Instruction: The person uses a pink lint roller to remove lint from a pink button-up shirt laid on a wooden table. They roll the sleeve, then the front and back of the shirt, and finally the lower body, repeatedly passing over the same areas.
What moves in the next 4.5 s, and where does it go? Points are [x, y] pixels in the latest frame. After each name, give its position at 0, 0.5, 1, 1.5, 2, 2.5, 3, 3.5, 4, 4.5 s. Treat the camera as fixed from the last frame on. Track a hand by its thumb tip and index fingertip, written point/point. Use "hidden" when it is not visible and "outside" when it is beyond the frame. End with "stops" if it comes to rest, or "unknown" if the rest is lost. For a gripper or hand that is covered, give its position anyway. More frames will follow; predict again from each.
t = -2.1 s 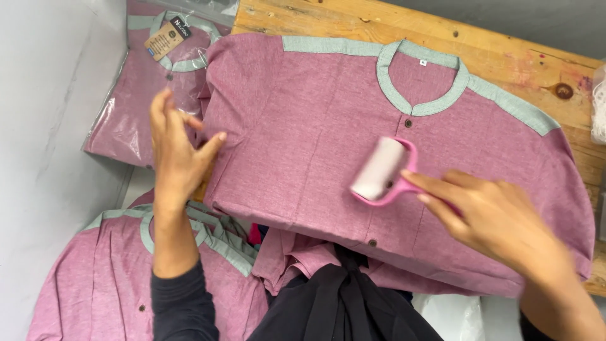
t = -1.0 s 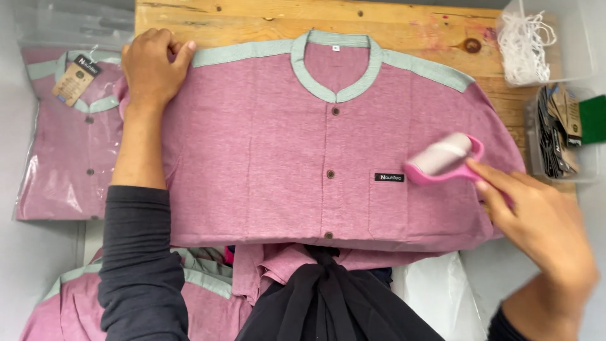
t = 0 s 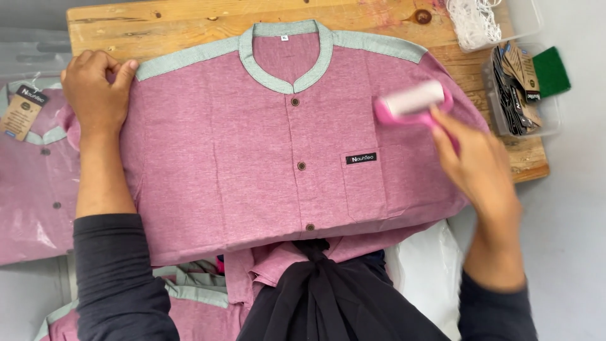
pink lint roller: [419, 109] [427, 109] [312, 143] [411, 177] [437, 180] [133, 215] [263, 173] [167, 116] [184, 62] [344, 97]
left hand: [137, 60]/[117, 76] [132, 61]/[114, 77] [130, 58]/[109, 77] [129, 60]/[109, 77] [117, 65]/[102, 80] [102, 87]/[87, 88] [100, 67]/[91, 78] [96, 56]/[97, 63] [114, 66]/[100, 76] [110, 63]/[97, 74]
right hand: [436, 131]/[431, 110] [455, 129]/[446, 106] [351, 154]/[335, 138] [449, 191]/[429, 174] [473, 192]/[453, 169] [176, 222]/[150, 207] [298, 192]/[277, 167] [204, 140]/[183, 113] [211, 79]/[195, 55] [374, 113]/[357, 94]

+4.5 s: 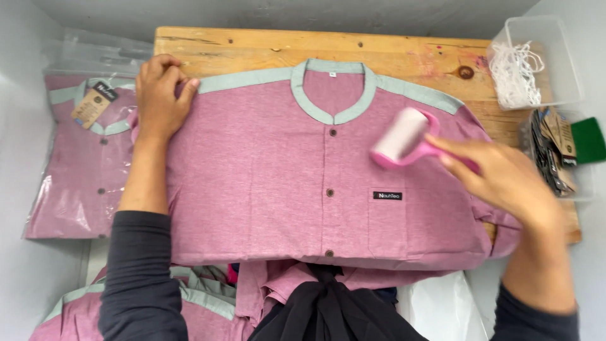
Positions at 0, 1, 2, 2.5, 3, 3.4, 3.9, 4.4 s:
pink lint roller: [411, 141] [482, 222] [420, 174] [487, 233] [377, 219] [554, 213] [602, 155] [602, 155]
left hand: [196, 80]/[183, 87] [195, 76]/[183, 85] [192, 72]/[180, 82] [187, 75]/[175, 83] [182, 74]/[170, 84] [173, 101]/[165, 82] [125, 275]/[134, 274] [180, 251]/[177, 252]
right hand: [439, 161]/[422, 140] [498, 254]/[491, 223] [441, 203]/[430, 176] [514, 258]/[495, 229] [407, 227]/[387, 213] [564, 252]/[582, 211] [574, 233]/[573, 238] [472, 245]/[472, 243]

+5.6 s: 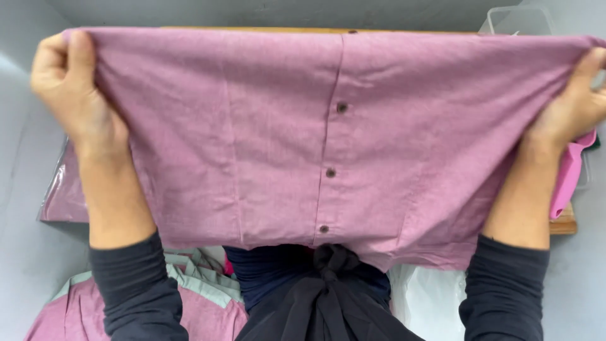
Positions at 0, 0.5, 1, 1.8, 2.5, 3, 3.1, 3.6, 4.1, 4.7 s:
pink lint roller: [572, 163] [572, 163] [572, 163] [564, 153] [358, 112] [368, 136] [388, 171] [368, 57] [421, 135] [445, 170]
pink button-up shirt: [329, 147] [320, 158] [321, 162] [322, 152] stops
left hand: [83, 32]/[84, 46] [165, 58]/[168, 60] [179, 67]/[176, 72] [178, 73]/[171, 64] [192, 72]/[192, 61] [195, 70]/[194, 56] stops
right hand: [594, 52]/[591, 52] [489, 73]/[485, 69] [473, 73]/[476, 55] [554, 190]/[575, 181] [378, 140]/[380, 118] [391, 177]/[392, 149] [415, 210]/[413, 179] [385, 83]/[382, 65] [439, 170]/[438, 145] [463, 211]/[462, 182]

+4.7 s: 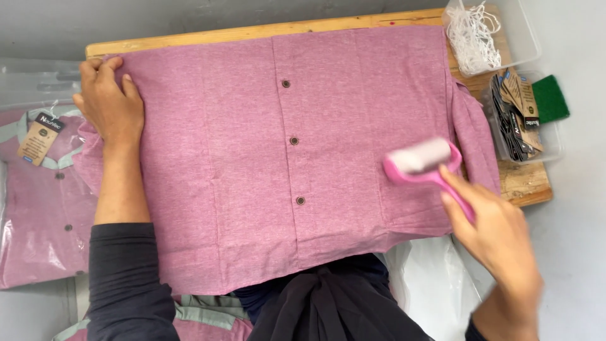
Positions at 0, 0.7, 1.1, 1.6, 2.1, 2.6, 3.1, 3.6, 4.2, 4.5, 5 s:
pink lint roller: [425, 167] [406, 79] [369, 99] [265, 37] [362, 62] [127, 83] [273, 103] [171, 113] [170, 161] [156, 168] [252, 113]
left hand: [125, 78]/[120, 62] outside [256, 165]/[265, 166] [108, 108]/[92, 100] [107, 112]/[100, 116] [83, 111]/[83, 112] [105, 77]/[102, 89] [107, 79]/[97, 92] [108, 77]/[97, 89] [107, 78]/[97, 90] [92, 69]/[96, 87]
right hand: [444, 196]/[440, 166] [420, 106]/[419, 83] [398, 123]/[384, 98] [299, 61]/[280, 42] [398, 74]/[376, 62] [163, 89]/[138, 78] [304, 104]/[279, 100] [208, 117]/[180, 111] [211, 159]/[179, 158] [199, 173]/[169, 165] [283, 126]/[259, 107]

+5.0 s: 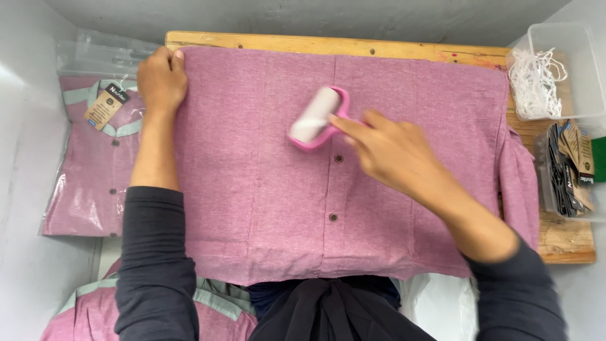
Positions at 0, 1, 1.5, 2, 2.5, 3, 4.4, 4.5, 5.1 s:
pink lint roller: [322, 119] [416, 128] [532, 229] [489, 74] [532, 219] [411, 80] [499, 223] [426, 202] [243, 164]
left hand: [179, 53]/[177, 69] [185, 54]/[180, 63] [183, 54]/[174, 63] [181, 54]/[174, 65] [178, 54]/[172, 65] [179, 53]/[171, 65] [175, 53]/[173, 64] [181, 64]/[178, 67] [191, 79]/[176, 78]
right hand: [351, 137]/[331, 116] [449, 151]/[434, 135] [565, 264]/[550, 231] [486, 103]/[496, 79] [556, 263]/[549, 226] [420, 112]/[418, 85] [540, 261]/[521, 230] [471, 240]/[449, 212] [279, 177]/[255, 166]

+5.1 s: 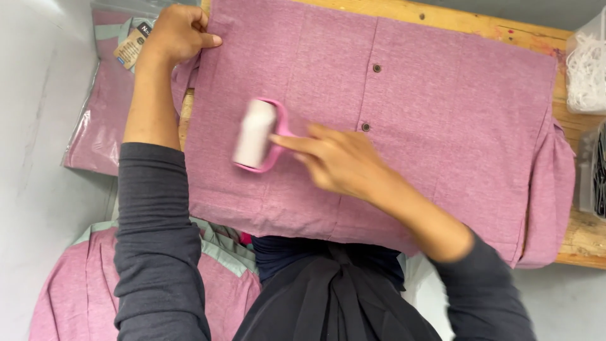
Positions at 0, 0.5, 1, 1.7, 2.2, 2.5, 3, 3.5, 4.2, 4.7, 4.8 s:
pink lint roller: [263, 136] [298, 89] [296, 86] [243, 9] [318, 56] [299, 5] [450, 105] [463, 146] [493, 87] [534, 94] [535, 56]
left hand: [219, 43]/[204, 39] [168, 26]/[165, 6] [205, 23]/[192, 17] [203, 41]/[207, 29] [206, 41]/[215, 26] [210, 39]/[221, 22] [219, 23]/[213, 12] [209, 25]/[219, 11] [209, 18]/[219, 6] stops
right hand: [299, 154]/[276, 140] [320, 121]/[308, 90] [320, 121]/[306, 86] [265, 35]/[254, 15] [339, 77]/[329, 55] [327, 33]/[310, 9] [468, 137]/[461, 107] [482, 189]/[476, 153] [504, 124]/[501, 94] [536, 123]/[537, 99] [534, 88]/[537, 67]

